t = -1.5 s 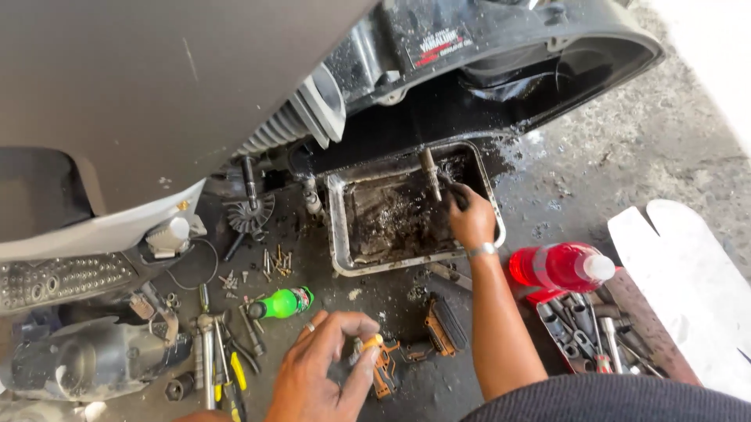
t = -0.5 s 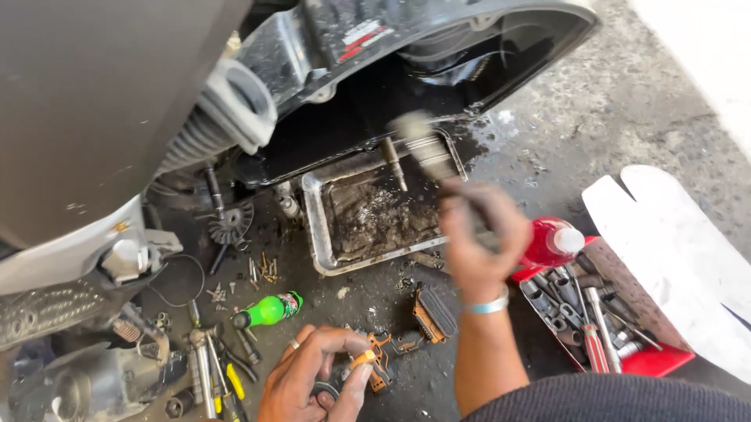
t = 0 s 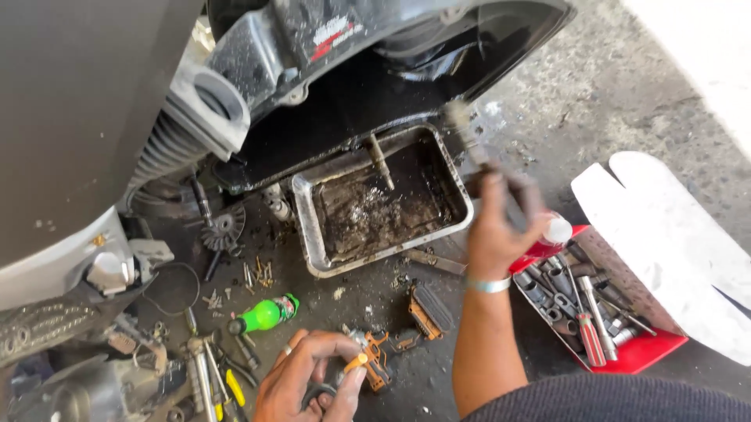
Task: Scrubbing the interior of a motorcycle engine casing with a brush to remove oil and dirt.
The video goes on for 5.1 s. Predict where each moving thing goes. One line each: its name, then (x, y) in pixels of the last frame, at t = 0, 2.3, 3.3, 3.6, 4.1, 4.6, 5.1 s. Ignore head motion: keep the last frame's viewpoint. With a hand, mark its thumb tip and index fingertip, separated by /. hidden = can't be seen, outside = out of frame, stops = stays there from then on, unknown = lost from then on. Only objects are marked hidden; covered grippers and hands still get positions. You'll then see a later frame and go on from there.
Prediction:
dark-handled cleaning brush: (483, 162) (505, 92) (435, 107) (466, 92) (484, 82) (496, 71) (486, 99)
lit cigarette: (354, 363) hidden hidden hidden outside outside outside
right hand: (486, 177)/(485, 171) (496, 59)/(486, 63) (438, 88)/(427, 87) (490, 80)/(479, 81) (478, 75)/(468, 72) (476, 92)/(462, 71) (481, 101)/(464, 91)

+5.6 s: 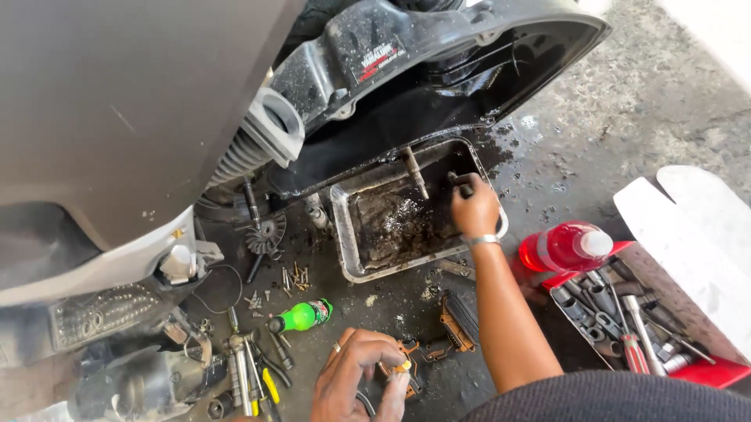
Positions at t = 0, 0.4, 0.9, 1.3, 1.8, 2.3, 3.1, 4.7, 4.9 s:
dark-handled cleaning brush: (460, 185) (503, 189) (594, 77) (611, 66) (570, 78) (569, 70) (549, 96) (613, 88) (615, 98)
lit cigarette: (400, 367) (392, 369) (404, 362) (412, 369) (410, 372) (417, 376) (380, 349) hidden outside
left hand: (401, 365)/(400, 360) (394, 363)/(393, 362) (406, 364)/(404, 361) (408, 371)/(410, 363) (420, 365)/(426, 358) (426, 368)/(435, 363) (383, 355)/(393, 351) outside outside
right hand: (458, 191)/(456, 184) (506, 192)/(496, 189) (595, 67)/(582, 71) (605, 49)/(580, 53) (571, 72)/(560, 69) (563, 62)/(553, 67) (544, 100)/(542, 99) (614, 85)/(602, 82) (620, 95)/(603, 87)

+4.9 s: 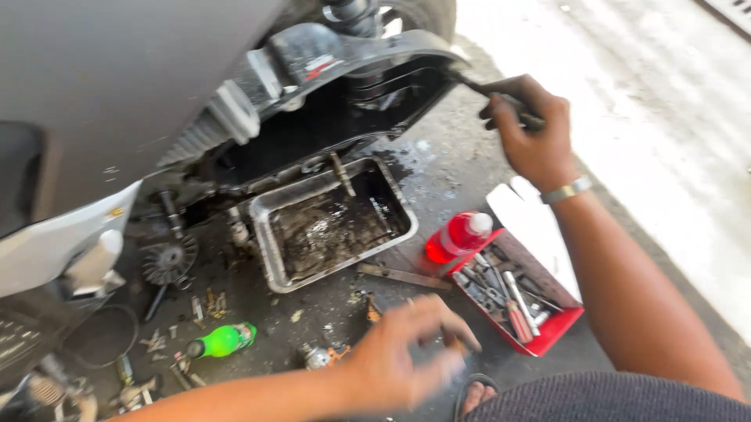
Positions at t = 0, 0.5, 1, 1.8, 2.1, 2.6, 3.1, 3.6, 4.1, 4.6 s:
dark-handled cleaning brush: (493, 97) (517, 80) (477, 97) (484, 95) (492, 112) (500, 87) (449, 122) (458, 118) (429, 188) (371, 183)
left hand: (448, 354)/(467, 343) (554, 270)/(544, 251) (434, 350)/(459, 351) (364, 409)/(354, 421) (348, 401)/(361, 381) (348, 394)/(362, 371) (346, 396)/(358, 372) (343, 401)/(358, 376) (332, 398)/(344, 378) (312, 377)/(318, 368)
right hand: (495, 95)/(485, 91) (521, 80)/(504, 75) (475, 113)/(471, 104) (490, 92)/(481, 101) (493, 106)/(487, 112) (497, 95)/(484, 96) (474, 106)/(461, 110) (463, 107)/(454, 116) (434, 186)/(432, 187) (372, 196)/(367, 179)

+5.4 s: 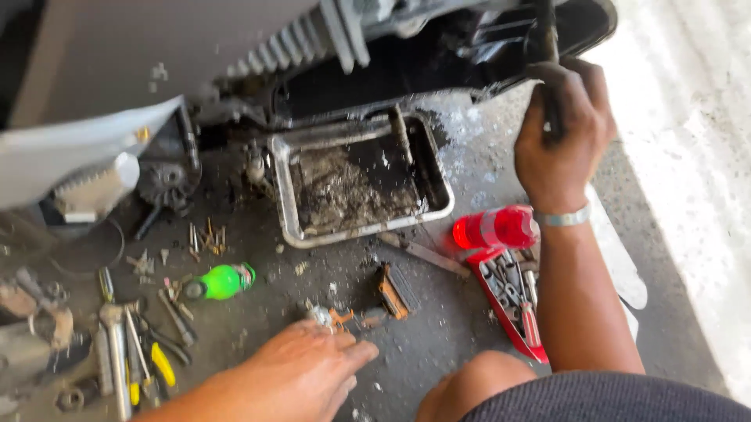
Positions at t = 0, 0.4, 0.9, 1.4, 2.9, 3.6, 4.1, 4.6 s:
dark-handled cleaning brush: (549, 68) (544, 59) (497, 68) (471, 65) (547, 72) (570, 62) (596, 76) (582, 74)
left hand: (349, 381)/(366, 358) (370, 385)/(377, 366) (371, 386)/(387, 355) (366, 391)/(379, 368) (375, 371)/(398, 345) (384, 378)/(404, 344) (386, 381)/(407, 347) (380, 380)/(388, 356)
right hand: (545, 80)/(532, 64) (545, 75)/(536, 72) (480, 75)/(473, 64) (462, 64)/(452, 59) (555, 75)/(539, 64) (559, 61)/(541, 56) (575, 90)/(561, 82) (559, 95)/(546, 86)

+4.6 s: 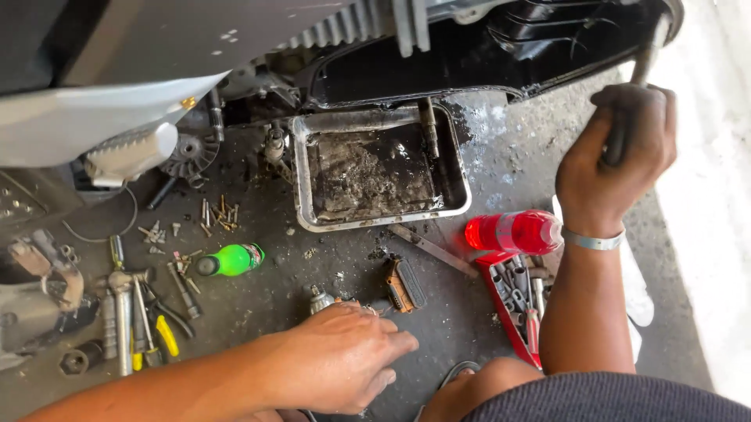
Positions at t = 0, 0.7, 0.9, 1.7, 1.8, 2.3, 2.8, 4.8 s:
dark-handled cleaning brush: (636, 89) (620, 102) (625, 102) (637, 107) (656, 106) (665, 95) (455, 168) (626, 78)
left hand: (393, 381)/(402, 358) (400, 393)/(413, 367) (400, 391)/(412, 363) (403, 392)/(417, 364) (404, 390)/(417, 363) (401, 389)/(409, 365) (386, 389)/(388, 366) (401, 382)/(404, 366)
right hand: (607, 108)/(594, 98) (594, 137)/(584, 131) (593, 143)/(578, 140) (616, 137)/(605, 143) (634, 129)/(625, 131) (641, 128)/(637, 131) (458, 171)/(460, 165) (625, 87)/(617, 69)

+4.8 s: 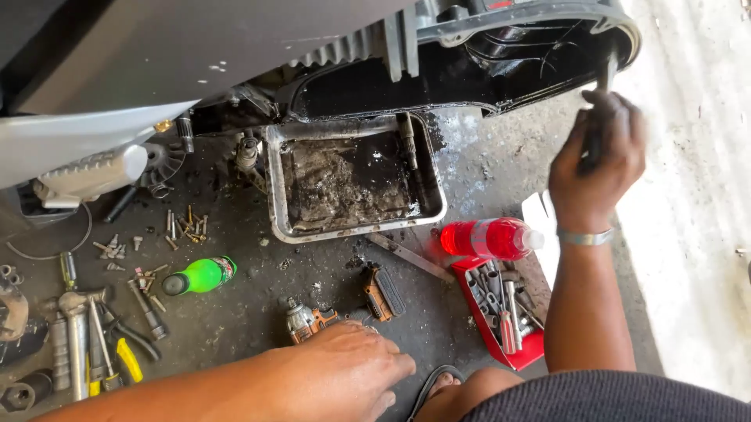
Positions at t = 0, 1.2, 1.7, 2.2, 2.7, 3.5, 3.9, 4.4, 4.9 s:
dark-handled cleaning brush: (600, 108) (582, 143) (575, 132) (538, 133) (570, 147) (556, 169) (569, 166) (542, 166) (565, 157)
left hand: (385, 400)/(387, 382) (389, 411)/(406, 379) (391, 407)/(398, 381) (394, 409)/(409, 377) (392, 409)/(405, 376) (393, 411)/(404, 377) (393, 407)/(405, 375) stops
right hand: (598, 116)/(592, 99) (578, 148)/(566, 137) (559, 133)/(551, 125) (535, 147)/(527, 141) (586, 164)/(570, 152) (563, 183)/(548, 171) (589, 179)/(578, 166) (566, 174)/(554, 163) (578, 173)/(563, 162)

